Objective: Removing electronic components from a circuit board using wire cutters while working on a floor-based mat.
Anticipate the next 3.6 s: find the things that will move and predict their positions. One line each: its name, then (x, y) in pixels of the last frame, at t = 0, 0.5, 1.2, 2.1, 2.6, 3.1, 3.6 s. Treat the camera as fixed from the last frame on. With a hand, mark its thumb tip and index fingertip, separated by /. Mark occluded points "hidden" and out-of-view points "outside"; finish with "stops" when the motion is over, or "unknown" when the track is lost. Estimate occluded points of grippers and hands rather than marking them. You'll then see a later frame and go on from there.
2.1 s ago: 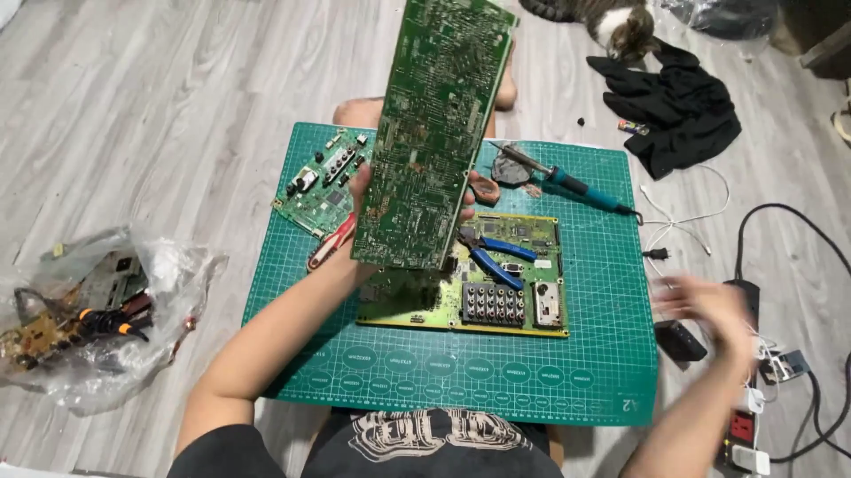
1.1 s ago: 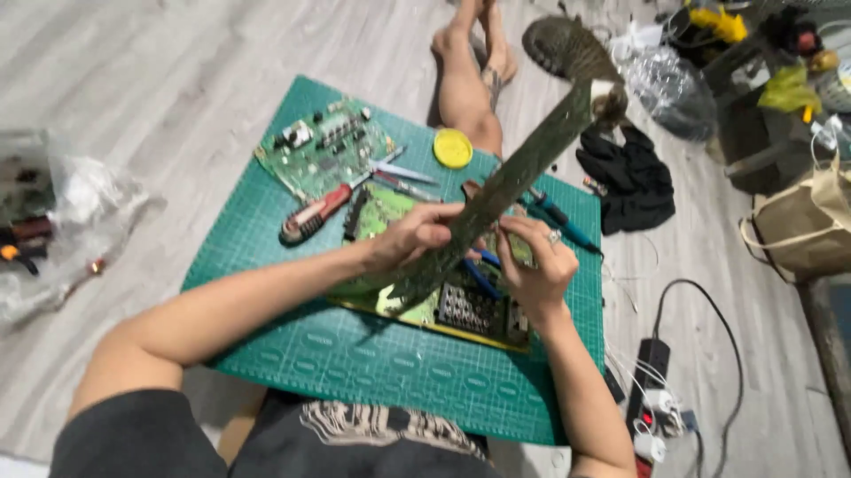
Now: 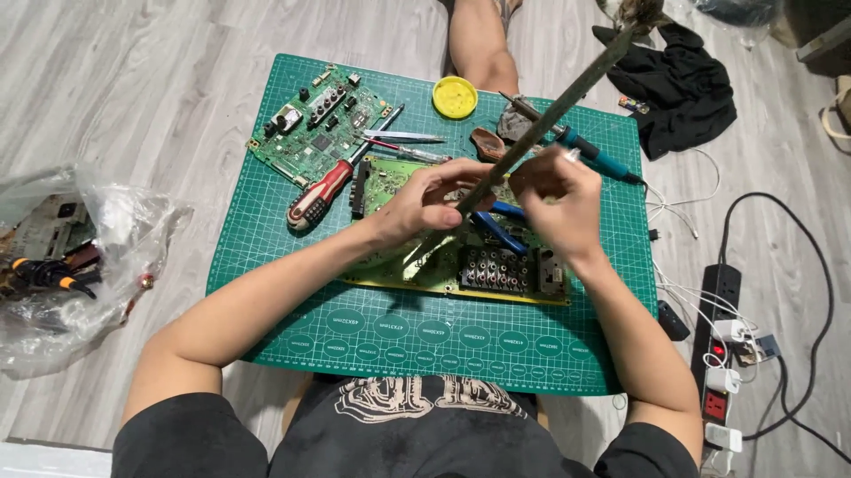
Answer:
long green circuit board with orange back: (529, 141) (498, 146) (496, 135) (501, 136) (574, 182) (575, 196) (566, 161)
left hand: (461, 221)/(500, 175) (449, 172)/(494, 180) (428, 130)/(499, 175) (426, 185)/(499, 190) (482, 281)/(508, 168) (495, 278)/(508, 161) (492, 263)/(500, 148)
right hand: (522, 173)/(520, 171) (515, 170)/(514, 173) (514, 184)/(508, 184) (524, 176)/(522, 180) (532, 187)/(527, 206) (529, 178)/(525, 186) (526, 173)/(522, 171)

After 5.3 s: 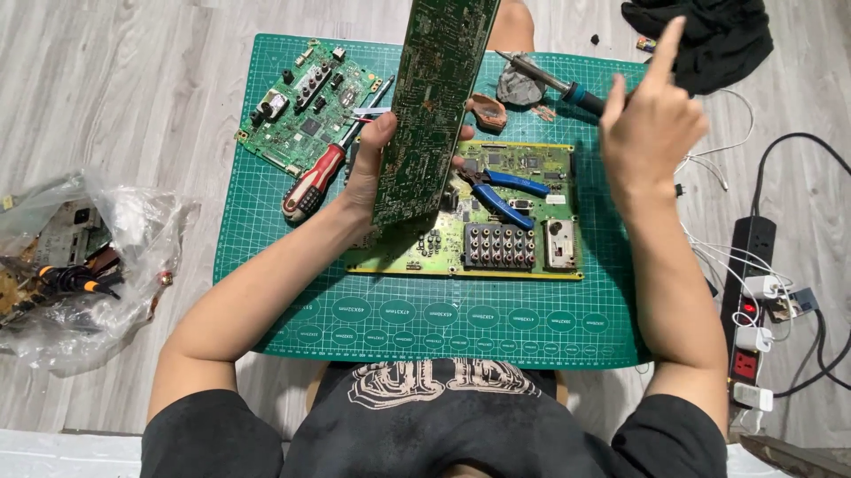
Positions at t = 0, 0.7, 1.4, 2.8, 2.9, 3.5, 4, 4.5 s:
long green circuit board with orange back: (436, 90) (441, 91) (430, 77) (411, 86) (410, 85) (442, 90) (448, 90) (442, 92)
blue-handled wire cutters: (497, 190) (497, 190) (497, 190) (520, 159) (526, 153) (529, 146) (526, 155) (524, 151)
left hand: (392, 116)/(456, 100) (400, 121)/(456, 102) (412, 110)/(430, 71) (345, 87)/(443, 66) (344, 89)/(442, 67) (380, 118)/(454, 88) stops
right hand: (643, 86)/(689, 46) (530, 124)/(534, 113) (559, 126)/(544, 114) (523, 196)/(515, 152) (531, 185)/(513, 136) (519, 149)/(529, 108) (507, 159)/(521, 122) (506, 155)/(523, 115)

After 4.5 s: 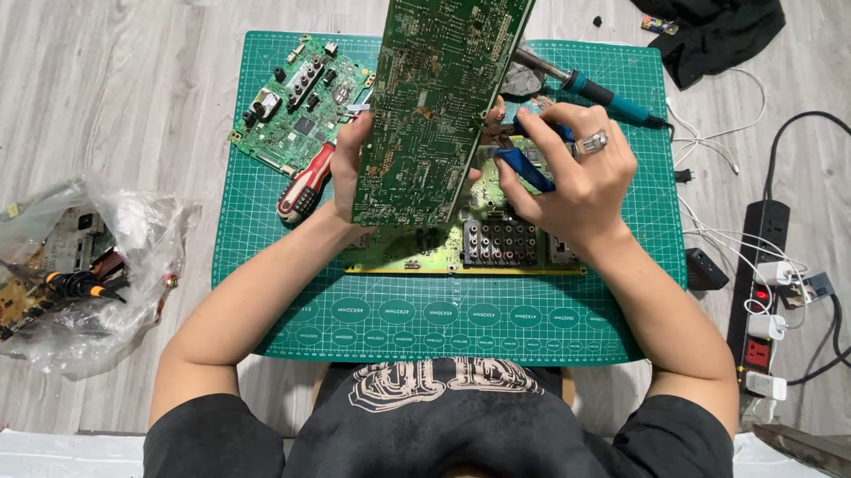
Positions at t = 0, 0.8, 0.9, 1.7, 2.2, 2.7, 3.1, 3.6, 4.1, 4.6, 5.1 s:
long green circuit board with orange back: (435, 88) (436, 88) (439, 89) (443, 94) (438, 96) (444, 98) (448, 100) (438, 100) (439, 97) (429, 97) (425, 98)
blue-handled wire cutters: (519, 147) (518, 153) (516, 151) (508, 168) (512, 167) (509, 172) (514, 171) (522, 161) stops
left hand: (372, 118)/(453, 84) (377, 116)/(453, 83) (381, 125)/(458, 92) (430, 212)/(461, 95) (432, 212)/(451, 94) (448, 229)/(456, 94) (440, 225)/(468, 92) (405, 188)/(457, 98) (428, 214)/(471, 97) (437, 222)/(470, 100) (459, 234)/(470, 107)
right hand: (503, 151)/(519, 109) (501, 159)/(517, 118) (498, 158)/(516, 117) (499, 169)/(512, 118) (501, 168)/(511, 119) (501, 176)/(510, 123) (506, 176)/(506, 130) (510, 167)/(499, 135) (501, 168)/(534, 111) stops

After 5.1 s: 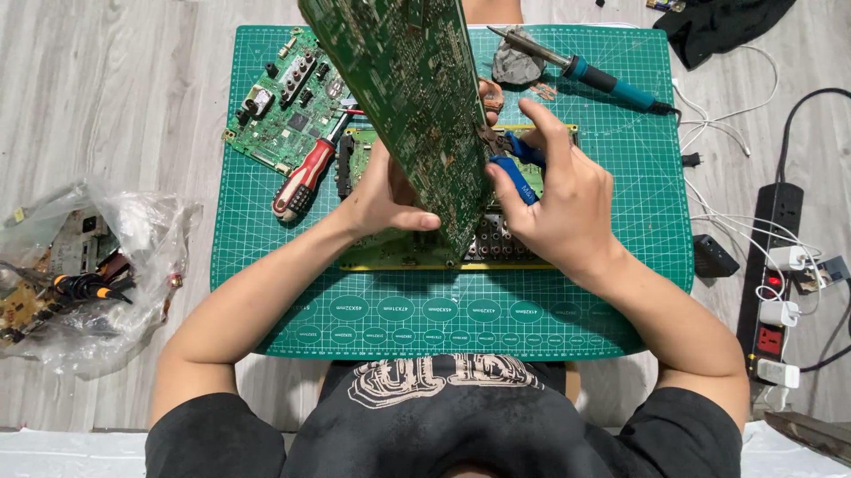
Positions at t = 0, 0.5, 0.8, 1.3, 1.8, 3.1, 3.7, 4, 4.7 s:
left hand: (451, 230)/(457, 98) (418, 215)/(450, 90) (450, 229)/(445, 95) (429, 220)/(451, 95) (444, 218)/(445, 92) (428, 216)/(451, 93) (401, 200)/(441, 93) (398, 198)/(441, 91) (401, 198)/(438, 102)
right hand: (496, 163)/(530, 97) (499, 165)/(520, 102) (493, 162)/(528, 98) (506, 164)/(508, 111) (492, 160)/(521, 95) (497, 160)/(516, 124) (517, 142)/(500, 145) (513, 150)/(499, 146) (493, 150)/(518, 115)

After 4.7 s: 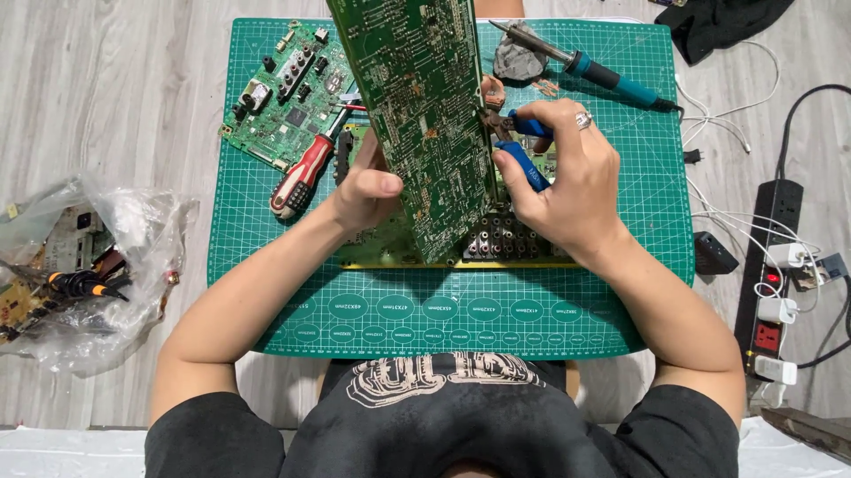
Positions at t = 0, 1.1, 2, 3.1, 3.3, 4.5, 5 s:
long green circuit board with orange back: (420, 93) (430, 98) (422, 104) (421, 97) (424, 99) (406, 99) (388, 82)
blue-handled wire cutters: (516, 142) (517, 143) (523, 146) (520, 143) (516, 146) (525, 135) (540, 145)
left hand: (401, 197)/(439, 99) (405, 195)/(456, 84) (388, 188)/(454, 78) (391, 164)/(421, 86) (395, 179)/(443, 87) (371, 151)/(408, 118) (372, 133)/(403, 47)
right hand: (495, 148)/(519, 113) (502, 149)/(524, 112) (497, 155)/(523, 115) (501, 146)/(522, 110) (497, 151)/(520, 113) (510, 139)/(532, 103) (523, 153)/(541, 143)

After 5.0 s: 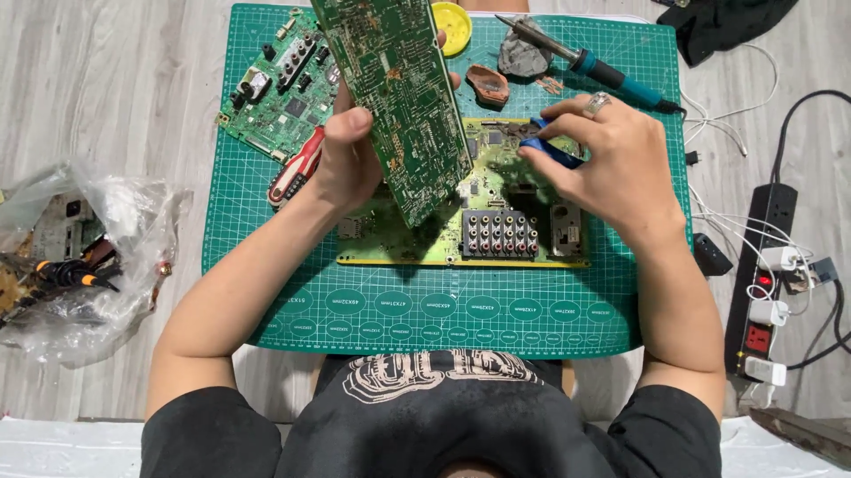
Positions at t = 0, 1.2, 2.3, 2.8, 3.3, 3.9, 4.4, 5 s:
long green circuit board with orange back: (391, 69) (434, 86) (435, 84) (439, 76) (449, 76) (429, 72) (432, 83) (430, 75)
blue-handled wire cutters: (544, 138) (525, 141) (513, 147) (504, 149) (509, 164) (516, 150) stops
left hand: (374, 122)/(408, 33) (373, 153)/(461, 82) (383, 163)/(466, 68) (363, 147)/(467, 96) (350, 111)/(464, 123) (366, 138)/(463, 68) (386, 166)/(462, 63) (365, 140)/(459, 83)
right hand: (527, 147)/(545, 136) (504, 147)/(523, 102) (493, 150)/(519, 107) (514, 160)/(494, 137) (527, 143)/(495, 161) (498, 159)/(507, 115) (493, 145)/(513, 105) (522, 144)/(503, 130)

